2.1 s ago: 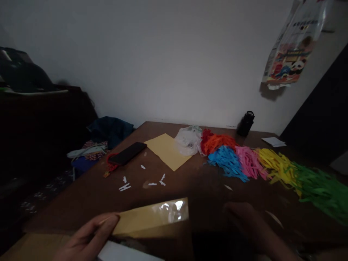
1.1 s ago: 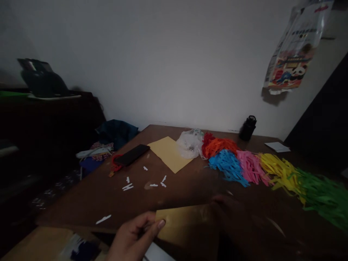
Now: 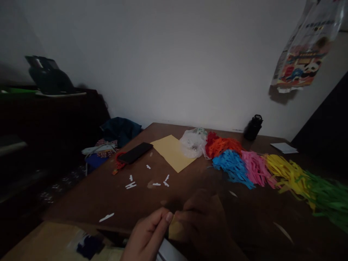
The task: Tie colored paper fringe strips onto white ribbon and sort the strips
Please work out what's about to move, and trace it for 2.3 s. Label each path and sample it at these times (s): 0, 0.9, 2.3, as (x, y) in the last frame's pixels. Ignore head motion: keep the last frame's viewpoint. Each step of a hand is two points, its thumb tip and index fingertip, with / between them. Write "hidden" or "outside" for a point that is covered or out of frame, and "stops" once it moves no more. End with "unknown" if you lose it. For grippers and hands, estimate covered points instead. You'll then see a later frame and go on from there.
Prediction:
brown taped envelope: (193, 228) (182, 210) (197, 223)
white-edged packet of multicolored strips: (170, 254) (172, 241) outside
left hand: (171, 212)/(160, 236) (166, 194)/(165, 199) (222, 254)/(232, 256)
right hand: (180, 216)/(178, 223) (189, 227)/(197, 192) outside

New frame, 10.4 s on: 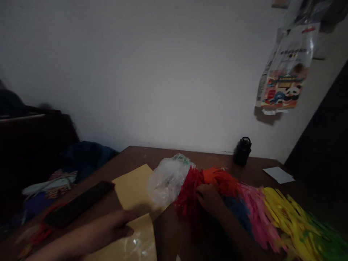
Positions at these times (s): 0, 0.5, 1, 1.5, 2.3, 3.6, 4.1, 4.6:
brown taped envelope: (130, 245) (152, 247) (145, 243) (141, 246) (144, 255) (126, 255) (128, 245) (134, 255)
left hand: (135, 231)/(144, 223) (154, 227)/(156, 229) (137, 212)/(130, 225) (131, 212)/(122, 226) (143, 219)/(134, 237) unknown
right hand: (199, 195)/(195, 197) (173, 217)/(173, 226) (177, 209)/(180, 218) (179, 211)/(177, 215) (167, 235)/(174, 246) (172, 259)/(164, 214) (164, 260)/(164, 214) (160, 246)/(160, 238)

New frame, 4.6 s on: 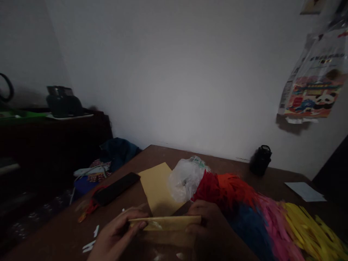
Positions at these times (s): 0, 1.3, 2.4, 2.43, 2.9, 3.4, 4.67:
brown taped envelope: (165, 233) (167, 244) (152, 233) (150, 232) (161, 228) (138, 214) (141, 207)
bunch of red paper strips: (207, 188) (207, 188) (207, 188) (207, 188) (207, 188) (207, 188) (213, 194)
left hand: (147, 222)/(147, 218) (160, 211)/(154, 227) (155, 196)/(146, 211) (156, 195)/(147, 209) (149, 207)/(151, 209) (132, 189)/(138, 183) (200, 209)/(208, 198)
right hand: (184, 232)/(184, 225) (185, 246)/(189, 242) (193, 238)/(193, 243) (193, 237)/(192, 242) (199, 225)/(196, 226) (204, 202)/(201, 203) (215, 201)/(211, 197)

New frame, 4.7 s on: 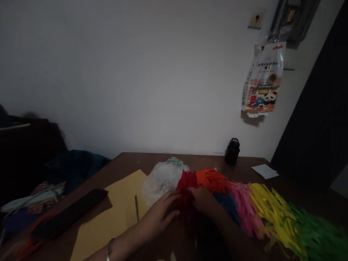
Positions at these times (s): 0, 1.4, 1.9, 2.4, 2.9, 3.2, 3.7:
left hand: (176, 212)/(183, 198) (183, 205)/(182, 191) (182, 197)/(181, 199) (181, 196)/(181, 195) (183, 197)/(180, 200) (183, 198)/(180, 200) (183, 200)/(180, 200)
right hand: (193, 199)/(189, 197) (190, 192)/(187, 186) (195, 193)/(192, 194) (185, 202)/(182, 204) (182, 198)/(187, 203) (186, 197)/(186, 201) (187, 201)/(185, 201)

